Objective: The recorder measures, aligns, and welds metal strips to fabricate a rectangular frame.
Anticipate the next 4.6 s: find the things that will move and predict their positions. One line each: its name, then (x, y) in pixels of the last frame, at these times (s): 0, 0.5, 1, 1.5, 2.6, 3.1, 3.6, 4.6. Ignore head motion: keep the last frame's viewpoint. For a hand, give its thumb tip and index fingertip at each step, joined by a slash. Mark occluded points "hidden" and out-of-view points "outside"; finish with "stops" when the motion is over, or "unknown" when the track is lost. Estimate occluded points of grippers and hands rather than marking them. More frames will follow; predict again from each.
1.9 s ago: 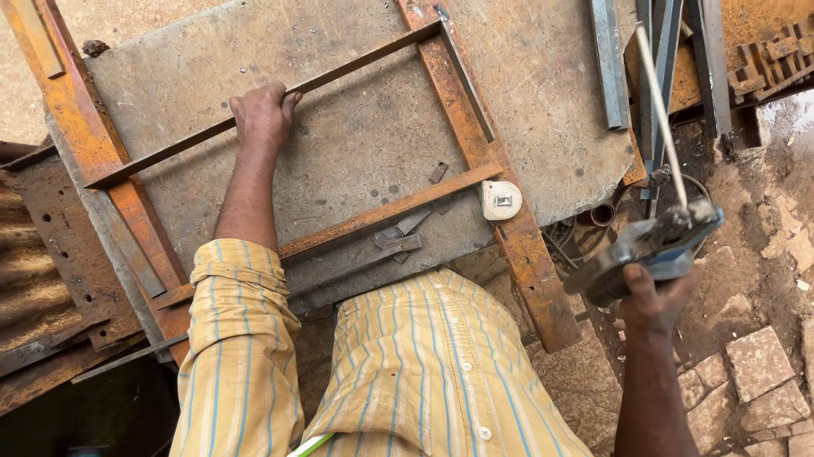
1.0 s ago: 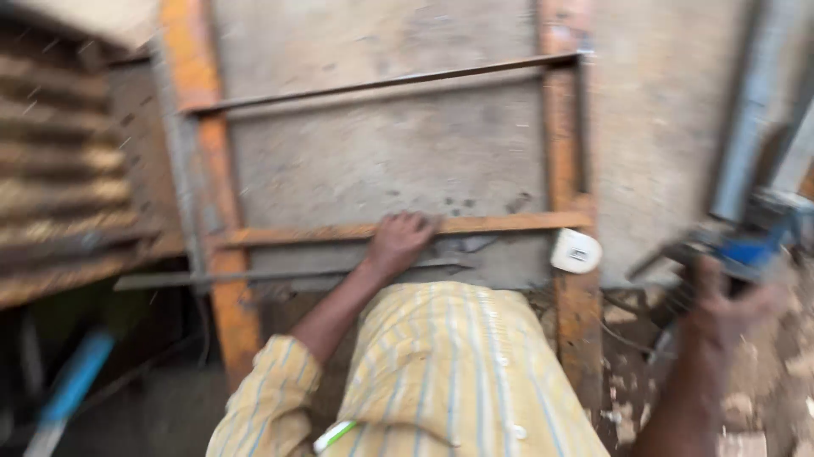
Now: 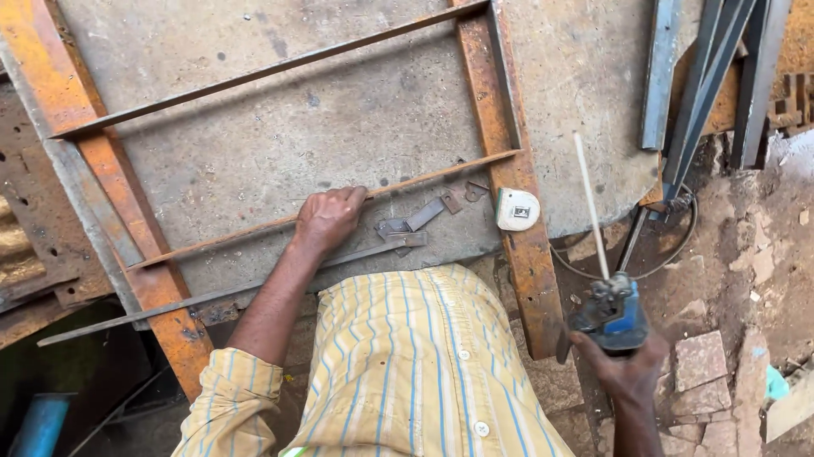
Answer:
blue and black welding electrode holder: (613, 320) (576, 308) (573, 303) (575, 301) (620, 129) (592, 116) stops
white tape measure: (516, 209) (516, 209) (516, 209) (516, 209) (516, 209) (516, 209) (535, 230) (546, 245)
left hand: (353, 198)/(357, 196) (351, 197)/(352, 195) (352, 198)/(353, 195) (348, 199)/(357, 189) (355, 183)/(358, 188) (420, 211)/(405, 180) (493, 217)/(508, 196) (284, 172)/(267, 182)
right hand: (577, 332)/(605, 305) (544, 325)/(562, 304) (542, 322)/(565, 292) (544, 321)/(564, 292) (593, 164)/(629, 140) (511, 219)/(552, 179) (523, 234)/(538, 195) (538, 246)/(542, 224)

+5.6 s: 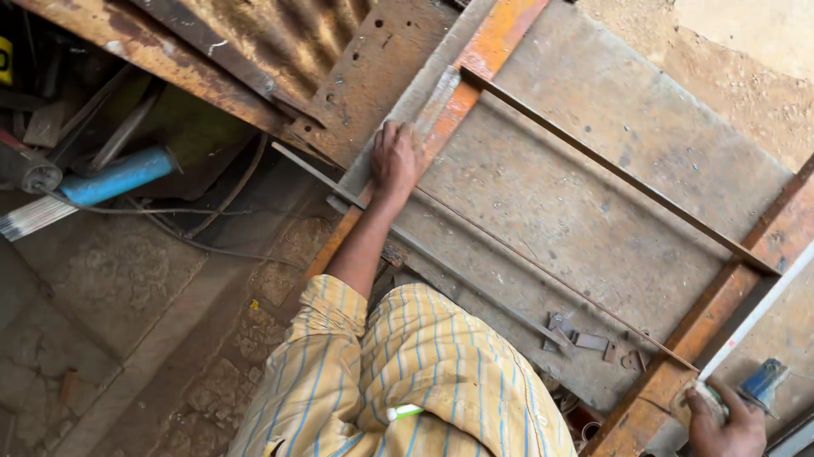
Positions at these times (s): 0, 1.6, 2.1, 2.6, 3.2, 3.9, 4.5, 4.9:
blue and black welding electrode holder: (761, 385) (761, 385) hidden hidden (588, 195) (572, 199) stops
white tape measure: (700, 404) (565, 231) (565, 231) (565, 231) hidden hidden hidden hidden

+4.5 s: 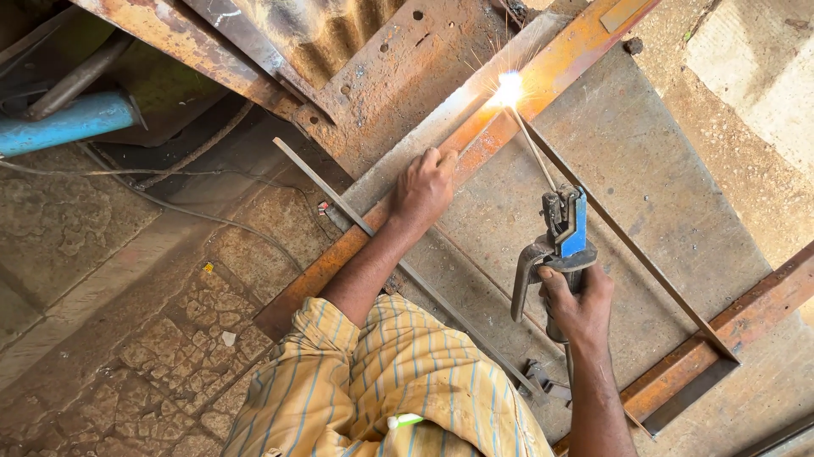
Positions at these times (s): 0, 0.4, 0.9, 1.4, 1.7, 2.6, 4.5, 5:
blue and black welding electrode holder: (566, 246) (566, 246) (602, 238) (557, 248) (559, 244) (559, 242) hidden hidden
short grey metal strip: (471, 142) (470, 142) (473, 143) (470, 142) (470, 138) (469, 138) (484, 118) (468, 125)
left hand: (444, 174)/(448, 152) (444, 175)/(449, 152) (443, 177)/(449, 153) (441, 175)/(447, 152) (442, 181)/(444, 158) (445, 168)/(448, 150) (446, 164)/(430, 169) (437, 168)/(423, 172)
right hand: (544, 269)/(556, 268) (545, 268)/(555, 266) (582, 252)/(583, 241) (532, 267)/(557, 253) (532, 268)/(555, 250) (533, 265)/(555, 245) unknown

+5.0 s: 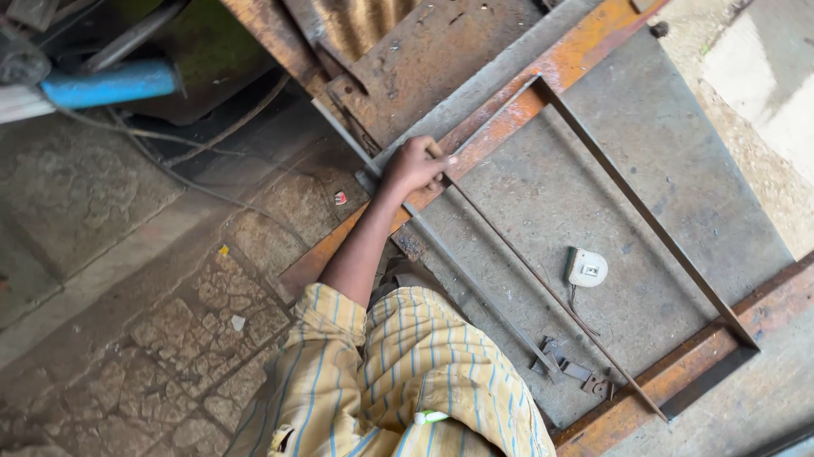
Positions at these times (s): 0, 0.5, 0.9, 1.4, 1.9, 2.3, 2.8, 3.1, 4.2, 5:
blue and black welding electrode holder: hidden hidden (736, 312) (605, 204) (596, 199) (596, 193) (596, 195) (617, 207) hidden hidden
short grey metal strip: (490, 119) (500, 118) (506, 108) (501, 109) (498, 111) (497, 106) (493, 108) (495, 114) (500, 146) (512, 176)
left hand: (455, 159)/(439, 161) (452, 161)/(440, 152) (480, 136)/(488, 108) (468, 143)/(478, 115) (463, 139)/(475, 118) (466, 138)/(473, 119) (467, 140)/(476, 114) (467, 143)/(476, 119) (457, 192)/(450, 198) (466, 225)/(455, 212)

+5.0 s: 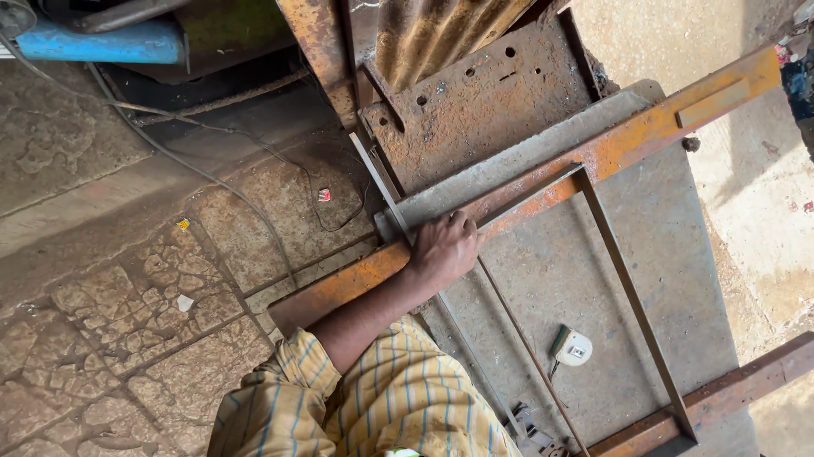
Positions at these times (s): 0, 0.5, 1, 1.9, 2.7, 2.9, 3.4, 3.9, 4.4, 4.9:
blue and black welding electrode holder: hidden (700, 404) (528, 360) (628, 404) (565, 345) (549, 340) (528, 331) (520, 325) (517, 325) (512, 321)
long rusty metal strip: (537, 362) (537, 362) (537, 362) (537, 362) (522, 305) (521, 302) (513, 284) (480, 226) stops
short grey metal strip: (528, 197) (509, 160) (513, 162) (514, 147) stops
left hand: (473, 233)/(464, 219) (498, 179)/(491, 154) (495, 173)/(500, 142) (511, 229)/(514, 219) (494, 274)/(490, 260) (498, 282)/(488, 263) (501, 280)/(488, 266) (494, 273)/(483, 265) (494, 270)/(483, 266) (485, 270)/(478, 269)

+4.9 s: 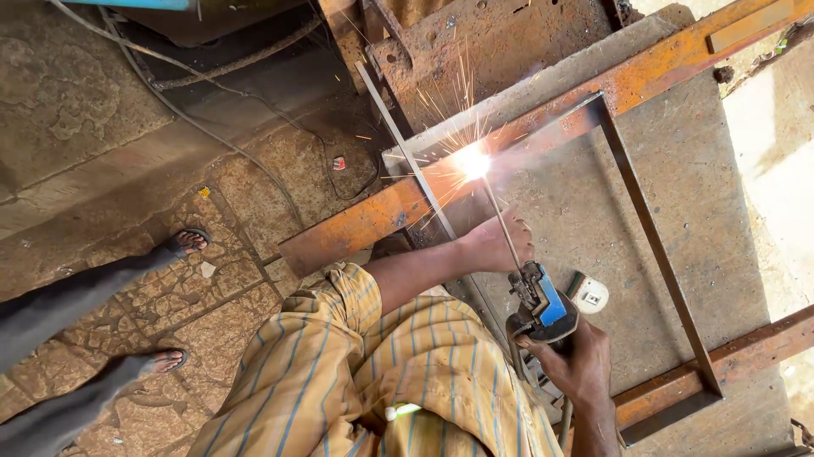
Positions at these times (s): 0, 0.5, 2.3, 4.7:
blue and black welding electrode holder: (544, 311) (545, 308) outside outside
long rusty metal strip: (496, 209) (496, 208) (606, 291) (583, 313)
left hand: (518, 257)/(511, 256) (520, 255)/(513, 254) (578, 298)/(586, 279) (528, 214)/(499, 194)
right hand: (518, 337)/(549, 301) (521, 335)/(551, 296) outside (613, 409)/(594, 388)

